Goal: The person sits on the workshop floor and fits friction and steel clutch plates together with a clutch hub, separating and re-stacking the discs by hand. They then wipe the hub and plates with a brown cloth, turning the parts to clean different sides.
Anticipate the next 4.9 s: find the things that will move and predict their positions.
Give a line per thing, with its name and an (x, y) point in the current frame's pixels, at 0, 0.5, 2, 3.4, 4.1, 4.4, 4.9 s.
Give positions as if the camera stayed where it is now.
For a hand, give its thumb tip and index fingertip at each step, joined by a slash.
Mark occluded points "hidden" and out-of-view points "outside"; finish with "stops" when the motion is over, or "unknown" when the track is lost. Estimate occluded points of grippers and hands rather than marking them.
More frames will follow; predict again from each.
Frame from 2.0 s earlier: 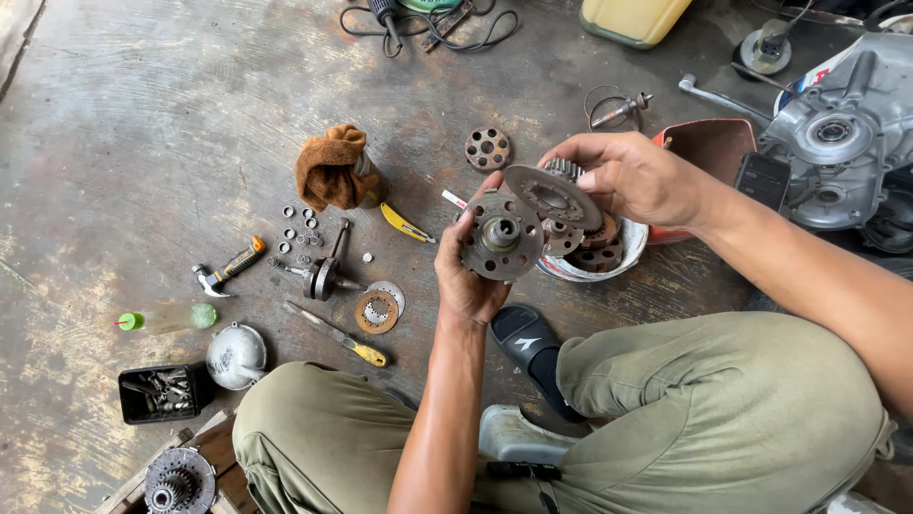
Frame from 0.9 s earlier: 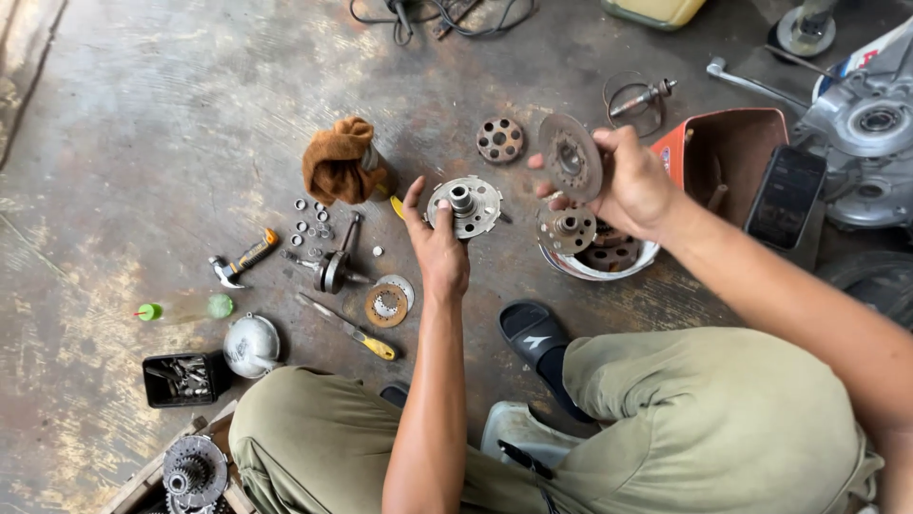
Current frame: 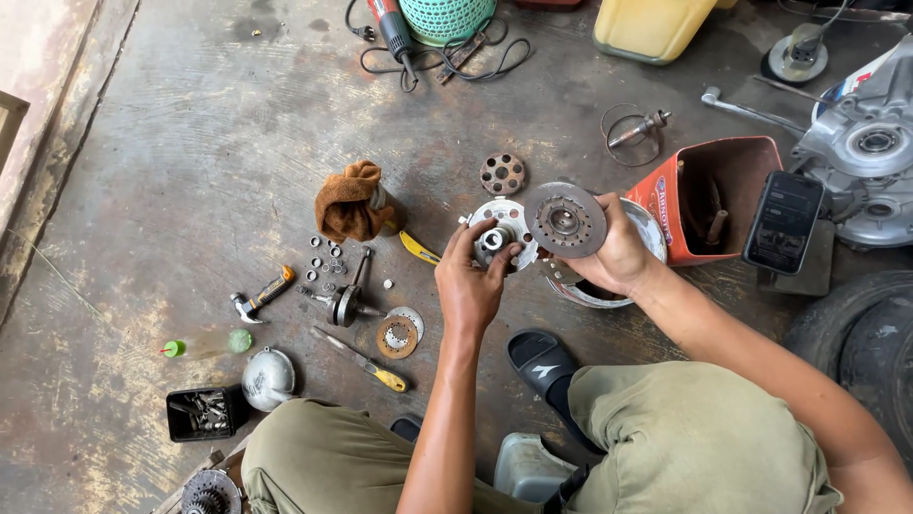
steel clutch disc with center gear: (565, 220) (572, 209) (678, 206) (663, 212) (608, 237) stops
perforated clutch hub plate with shaft: (499, 237) (524, 224) (618, 207) (608, 214) (570, 248) stops
perforated clutch hub plate with shaft: (556, 266) (556, 266) (572, 249) (574, 252) (500, 236) (510, 234) (509, 232)
left hand: (522, 248)/(492, 220) (541, 231)/(513, 213) (589, 263)/(572, 241) (585, 262)/(561, 222) (518, 243)/(467, 212) (529, 239)/(486, 212) (527, 237)/(484, 212)
right hand: (592, 191)/(566, 215) (603, 182)/(569, 200) (720, 197)/(674, 185) (701, 209)/(659, 196) (633, 223)/(611, 224) stops

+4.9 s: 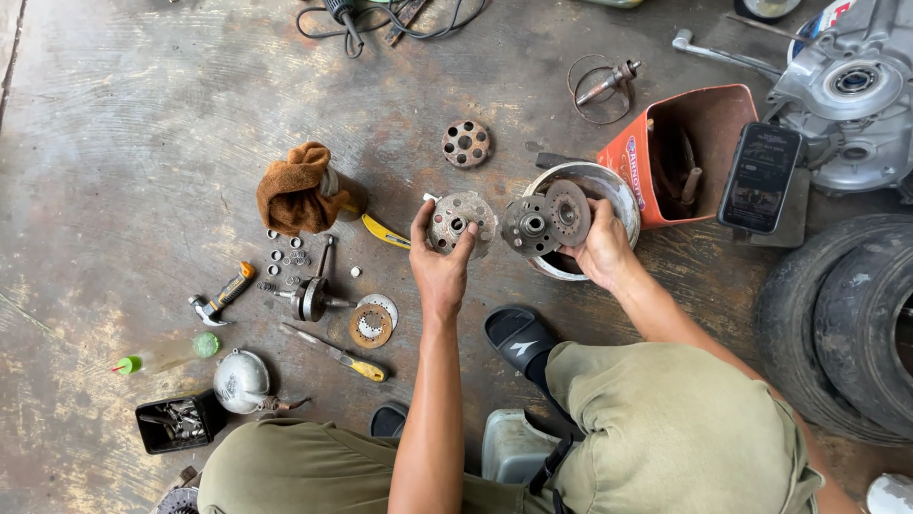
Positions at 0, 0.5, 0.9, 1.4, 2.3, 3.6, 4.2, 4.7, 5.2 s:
steel clutch disc with center gear: (568, 213) (588, 198) (584, 165) (362, 416) (323, 420) (314, 422) (313, 423) (314, 430) (325, 414)
perforated clutch hub plate with shaft: (461, 224) (464, 230) (466, 244) (402, 373) (340, 451) (321, 446) (322, 446) hidden hidden
left hand: (480, 228)/(432, 204) (493, 239)/(438, 204) (370, 245)/(428, 199) (262, 380)/(370, 318) (240, 413)/(294, 350) (236, 456)/(274, 385) (237, 454)/(270, 381) (243, 421)/(283, 349) (261, 392)/(307, 326)
right hand: (592, 196)/(569, 202) (616, 178)/(593, 176) (618, 120)/(571, 134) (346, 425)/(354, 353) (296, 470)/(295, 409) (308, 439)/(281, 407) (306, 447)/(279, 411) (313, 489)/(285, 438) (307, 500)/(307, 414)

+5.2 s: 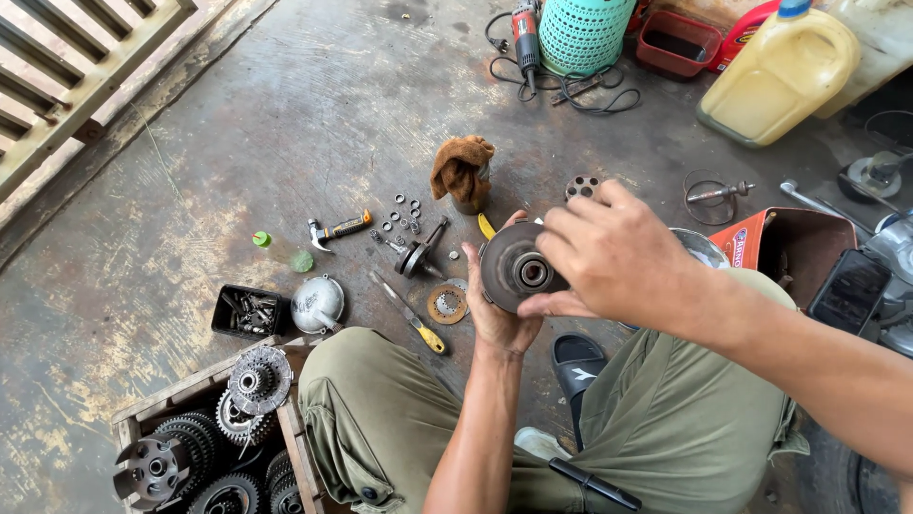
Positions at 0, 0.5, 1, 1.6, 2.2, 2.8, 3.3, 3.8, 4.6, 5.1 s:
steel clutch disc with center gear: (525, 268) (521, 264) (529, 268) (541, 267) (533, 265) (524, 263) (518, 256) (543, 224) (525, 262) (529, 260)
perforated clutch hub plate with shaft: hidden hidden hidden (555, 265) (562, 256) hidden hidden (515, 256) hidden hidden
left hand: (458, 248)/(515, 217) (461, 246)/(514, 215) (469, 244)/(525, 216) (527, 243)/(520, 234) (522, 245)/(526, 220) (452, 245)/(535, 223) (447, 245)/(525, 226) (450, 240)/(524, 228) (465, 247)/(536, 235) (470, 245)/(538, 229)
right hand: (523, 299)/(548, 240) (512, 296)/(566, 236) (521, 267)/(572, 227) (568, 284)/(548, 236) (578, 285)/(557, 237) (540, 280)/(533, 239) (538, 269)/(526, 258) (562, 230)/(564, 218) (537, 275)/(525, 248) (525, 274)/(536, 238)

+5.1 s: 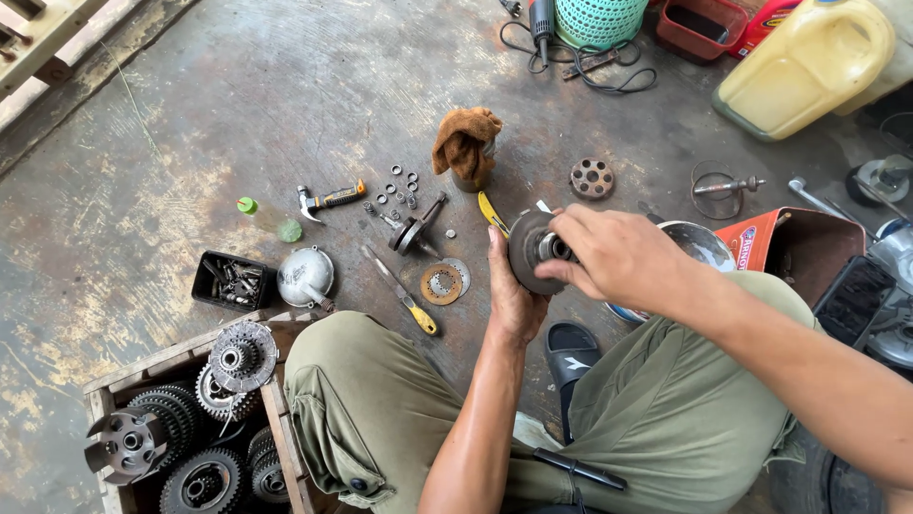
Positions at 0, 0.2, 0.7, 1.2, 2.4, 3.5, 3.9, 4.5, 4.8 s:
steel clutch disc with center gear: (544, 251) (544, 251) (549, 254) (554, 260) (581, 241) (615, 216) (593, 231) (573, 237) (572, 234)
left hand: (482, 231)/(554, 218) (483, 231)/(553, 220) (485, 233)/(562, 223) (488, 230)/(578, 216) (482, 229)/(559, 222) (471, 235)/(536, 199) (523, 257)/(515, 198) (548, 260)/(509, 196) (584, 268)/(517, 195)
right hand: (542, 267)/(554, 230) (546, 268)/(565, 226) (559, 253)/(576, 218) (563, 264)/(584, 206) (601, 258)/(587, 205) (651, 205)/(612, 193) (636, 223)/(595, 196) (603, 228)/(577, 206) (602, 225)/(578, 205)

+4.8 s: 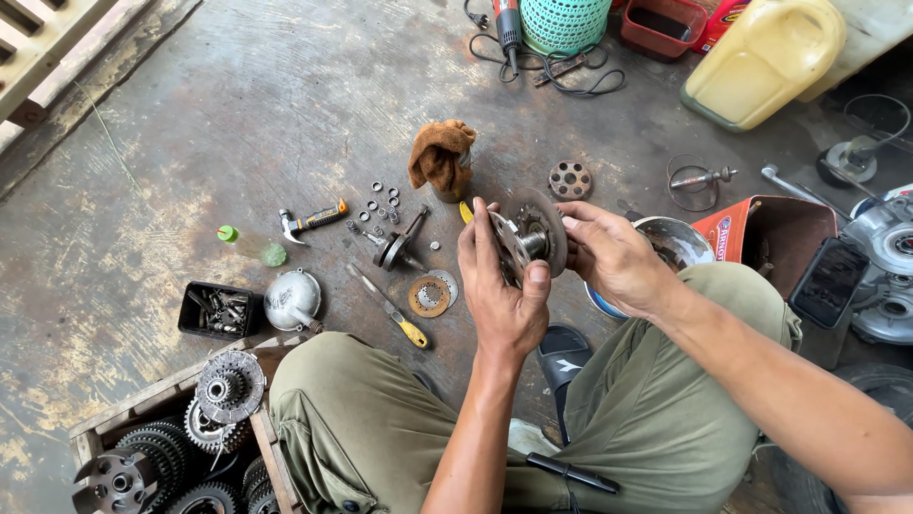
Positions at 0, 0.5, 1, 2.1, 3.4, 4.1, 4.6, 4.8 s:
steel clutch disc with center gear: (539, 234) (529, 244) (539, 235) (560, 217) (513, 261) (519, 265) (517, 266) (512, 263)
left hand: (548, 269)/(478, 201) (486, 250)/(486, 204) (450, 243)/(513, 219) (493, 251)/(511, 203) (444, 245)/(527, 204) stops
right hand: (566, 223)/(543, 205) (552, 240)/(537, 216) (556, 219)/(550, 201) (589, 202)/(555, 191) (534, 283)/(508, 244) (547, 287)/(524, 249) (543, 286)/(515, 249) (531, 277)/(518, 257)

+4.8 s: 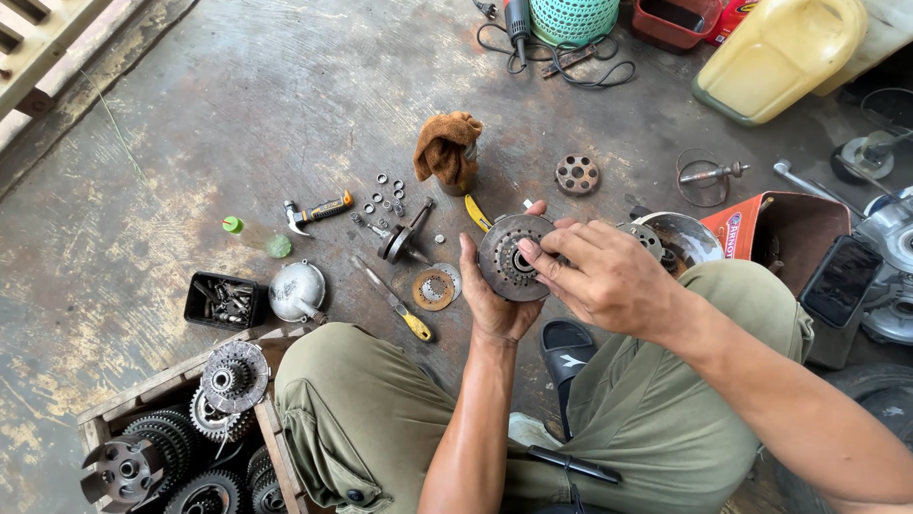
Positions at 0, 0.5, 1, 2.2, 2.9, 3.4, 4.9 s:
steel clutch disc with center gear: (519, 257) (522, 258) (526, 262) (537, 261) (534, 259) (533, 260) (550, 262)
left hand: (455, 238)/(535, 202) (458, 241)/(532, 204) (464, 242)/(536, 206) (472, 240)/(543, 205) (474, 234)/(528, 200) (473, 234)/(525, 200) (478, 228)/(553, 202)
right hand: (539, 272)/(525, 251) (533, 279)/(521, 267) (527, 281)/(529, 240) (527, 280)/(540, 228) (544, 251)/(574, 216) (560, 259)/(540, 242) (540, 236)/(594, 211)

